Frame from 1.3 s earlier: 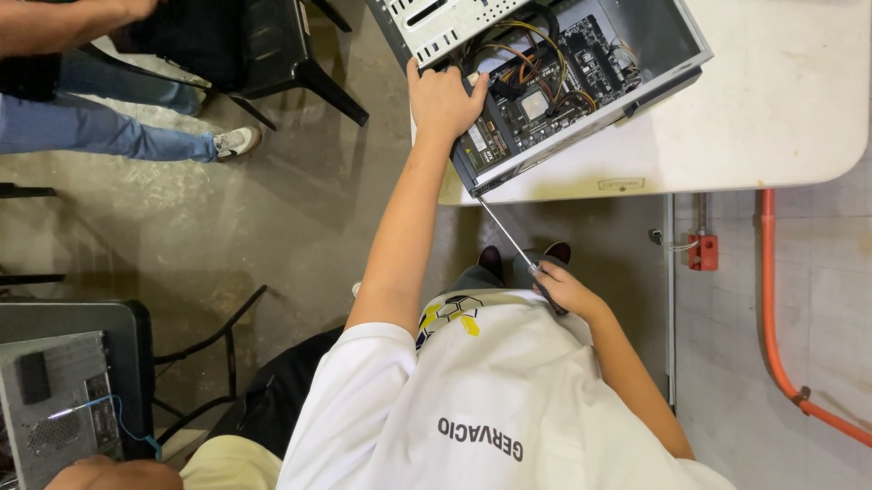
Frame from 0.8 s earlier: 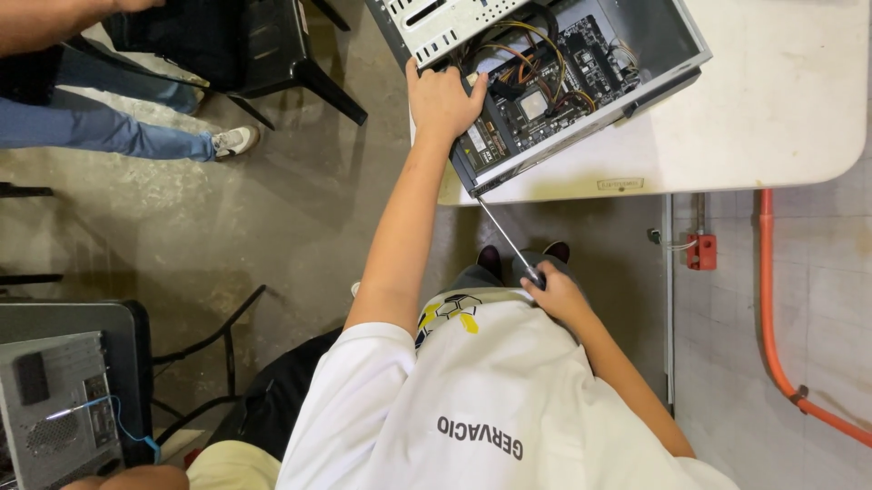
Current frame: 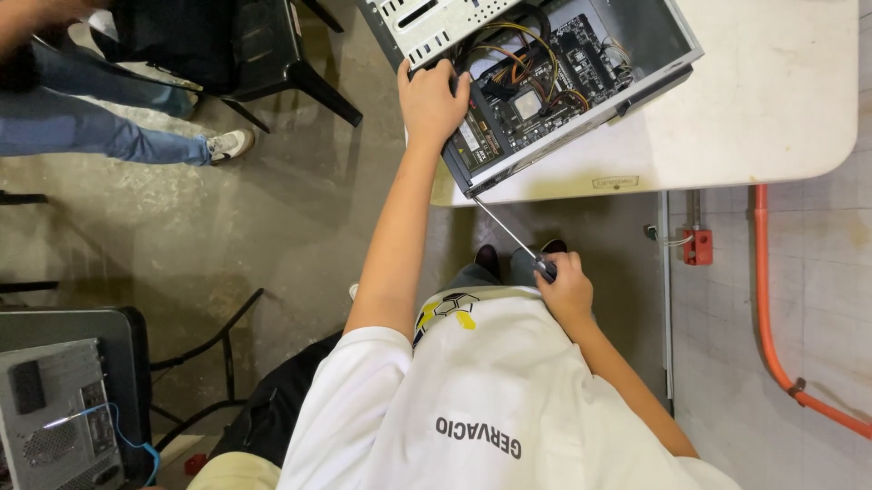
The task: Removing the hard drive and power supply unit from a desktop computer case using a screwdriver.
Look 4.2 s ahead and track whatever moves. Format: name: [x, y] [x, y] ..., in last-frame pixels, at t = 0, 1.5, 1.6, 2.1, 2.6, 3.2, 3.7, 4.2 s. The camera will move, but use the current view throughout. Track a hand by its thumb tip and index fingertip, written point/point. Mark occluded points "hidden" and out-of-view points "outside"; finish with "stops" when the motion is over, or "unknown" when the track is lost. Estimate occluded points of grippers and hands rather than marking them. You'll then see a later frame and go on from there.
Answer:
black-handled screwdriver: [522, 246] [525, 255] [527, 256] [532, 255] [621, 270] [742, 164] [757, 144] [749, 141]
small screw: [473, 197] [477, 204] [478, 204] [482, 212] [576, 213] outside outside outside
left hand: [466, 71]/[453, 89] [475, 198]/[477, 202] [475, 198]/[476, 202] [477, 202]/[489, 205] [561, 224]/[568, 226] outside outside outside
right hand: [537, 274]/[546, 262] [534, 284]/[544, 261] [539, 282]/[543, 260] [543, 289]/[553, 268] [626, 304]/[642, 286] [735, 204]/[747, 196] [761, 178]/[770, 173] [756, 173]/[763, 168]

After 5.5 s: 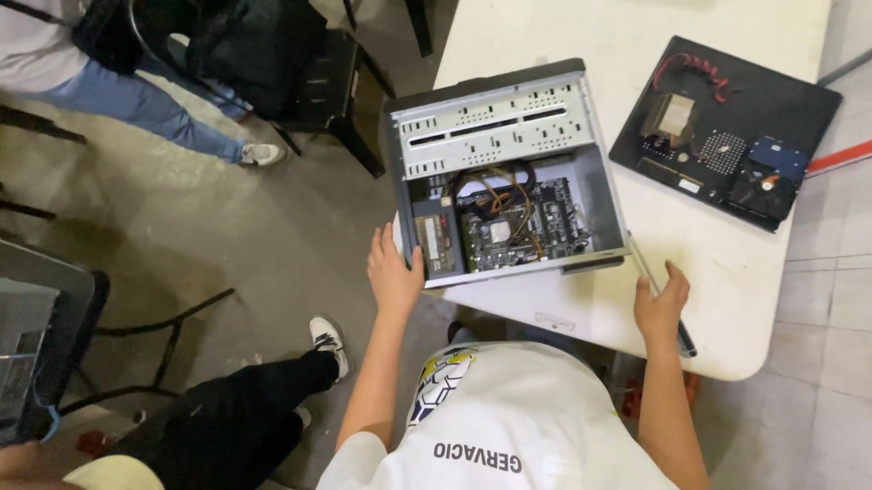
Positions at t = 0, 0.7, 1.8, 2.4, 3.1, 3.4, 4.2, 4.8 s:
black power supply with cables: [436, 241] [442, 235] [453, 230] [450, 230] [443, 220] [458, 222] [505, 216] [560, 227]
left hand: [417, 250]/[388, 225] [415, 285]/[391, 268] [466, 292]/[458, 272] [470, 298]/[459, 274] [453, 307]/[452, 287] [437, 306]/[429, 287] [449, 216]/[437, 208] [521, 238]/[481, 233]
right hand: [644, 279]/[668, 262] [426, 220]/[431, 185] [431, 199]/[447, 184] [428, 252]/[448, 188] [432, 237]/[457, 172] [469, 231]/[501, 168] [556, 212]/[553, 175] [630, 197]/[607, 202]

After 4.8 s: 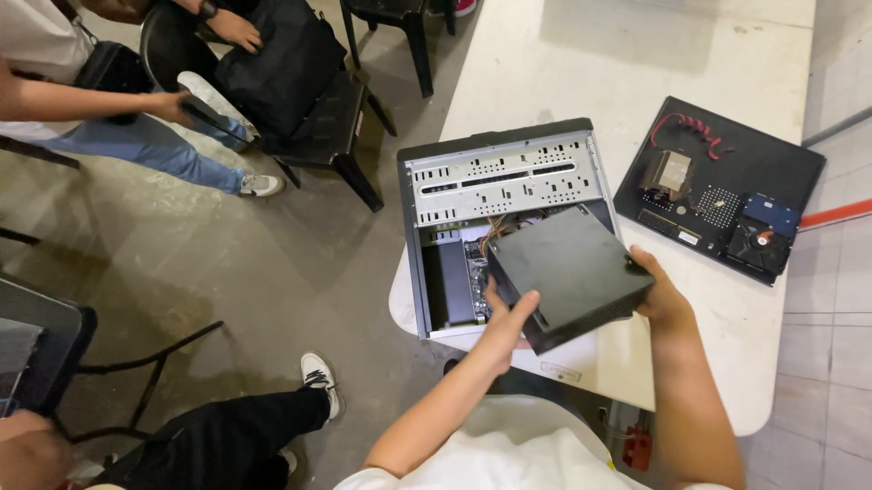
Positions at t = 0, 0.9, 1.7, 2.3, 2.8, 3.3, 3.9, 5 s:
black power supply with cables: [568, 276] [634, 346] [808, 274] outside [821, 133] [806, 127] [803, 137] [763, 167]
left hand: [534, 290]/[490, 281] [561, 252]/[558, 218] [637, 197]/[630, 150] [689, 23]/[692, 10] [708, 36]/[705, 28] [727, 28]/[740, 19] [736, 61]/[756, 53] [710, 77]/[728, 60]
right hand: [635, 249]/[611, 252] [698, 319]/[651, 280] [783, 249]/[704, 222] outside outside/[843, 140] [845, 128]/[852, 117] [828, 137]/[854, 125] [813, 171]/[803, 171]

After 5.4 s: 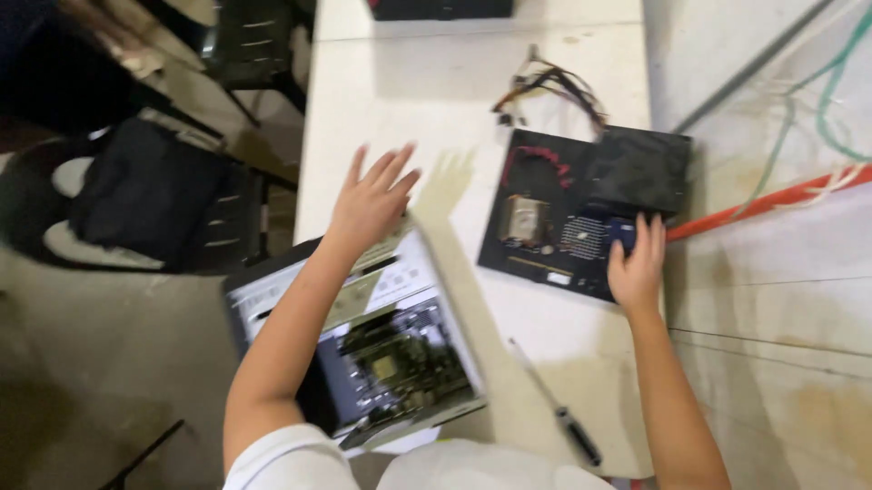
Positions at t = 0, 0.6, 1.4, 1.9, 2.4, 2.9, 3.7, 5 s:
black-handled screwdriver: [557, 407] [563, 410] [556, 384] [546, 293] [547, 316] [557, 382] [563, 419] outside
open desktop computer case: [357, 340] [376, 323] [355, 352] [319, 357] stops
black vented side panel: [572, 218] [572, 218] [572, 218] [579, 217] [580, 244] [579, 307] [578, 341] [567, 330]
CPU heatsink with red wire: [523, 220] [523, 220] [523, 220] [523, 220] [529, 251] [529, 302] [538, 270] [526, 264]
silver coin battery: [546, 249] [546, 249] [546, 249] [546, 249] [546, 249] [546, 249] [546, 249] [583, 366]
left hand: [401, 194]/[415, 175] [284, 386]/[247, 348] [255, 369]/[232, 336] [287, 320]/[259, 296] [511, 283]/[535, 225] [516, 325]/[555, 281] [517, 298]/[557, 249] [580, 367]/[583, 363]
right hand: [619, 243]/[641, 213] [585, 424]/[606, 401] [563, 393]/[574, 380] [573, 299]/[570, 283] [577, 319]/[572, 314] [585, 388]/[579, 381] [590, 433]/[585, 411] outside

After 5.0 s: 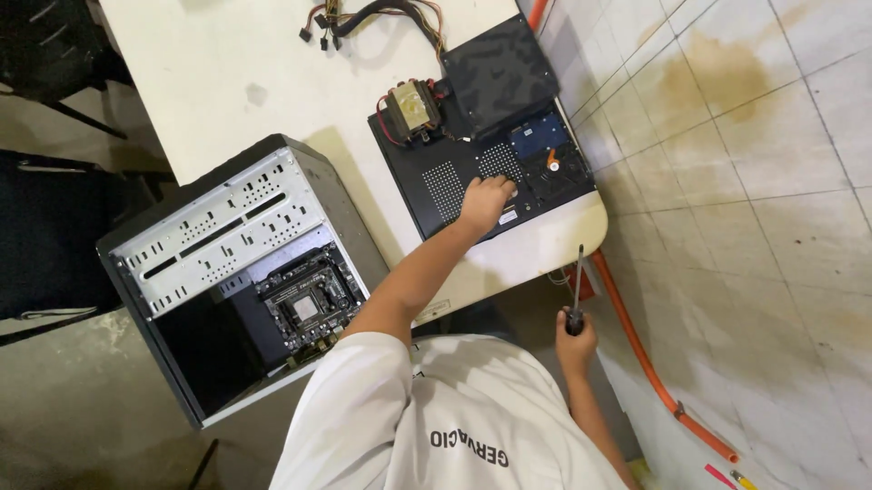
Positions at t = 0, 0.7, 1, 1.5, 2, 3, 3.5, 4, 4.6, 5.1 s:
black-handled screwdriver: [578, 297] [584, 289] [579, 266] [419, 247] [307, 255] [363, 331] [375, 330] [374, 320] stops
left hand: [510, 193]/[512, 188] [497, 227]/[503, 207] [478, 220]/[477, 199] [273, 304]/[275, 286] [312, 256]/[345, 225] [369, 287]/[383, 266] [384, 292]/[387, 282] [373, 292]/[392, 271] [412, 312]/[419, 308] [409, 312]/[418, 307]
right hand: [558, 311]/[565, 313] [561, 306]/[571, 304] [556, 299]/[574, 294] [460, 271]/[457, 244] [311, 257]/[326, 236] [379, 343]/[387, 324] [390, 344]/[397, 326] [386, 334]/[395, 318] [381, 323]/[397, 311] [377, 313]/[394, 301]

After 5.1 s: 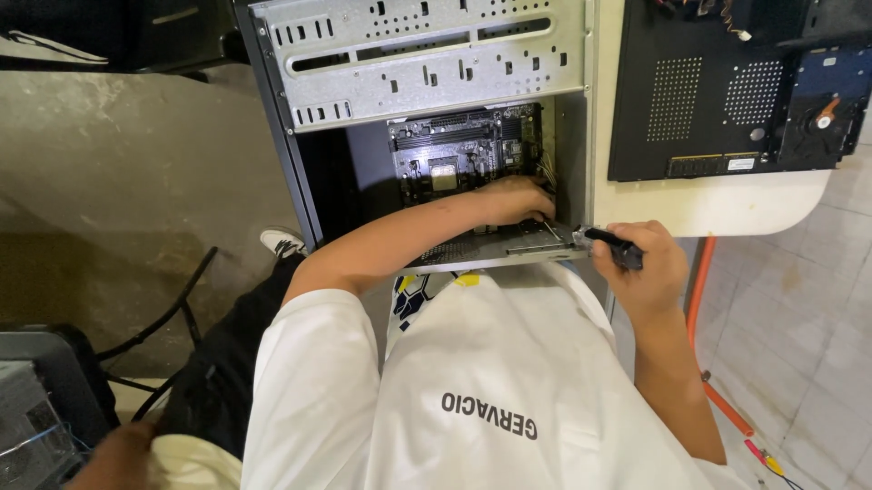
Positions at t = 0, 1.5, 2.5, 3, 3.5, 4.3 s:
black-handled screwdriver: [583, 238] [566, 247] [579, 230] stops
right hand: [595, 241]/[621, 233] [566, 263]/[600, 260] [597, 221]/[619, 216] [590, 250]/[605, 235] [597, 241]/[617, 224] [594, 243]/[614, 226]

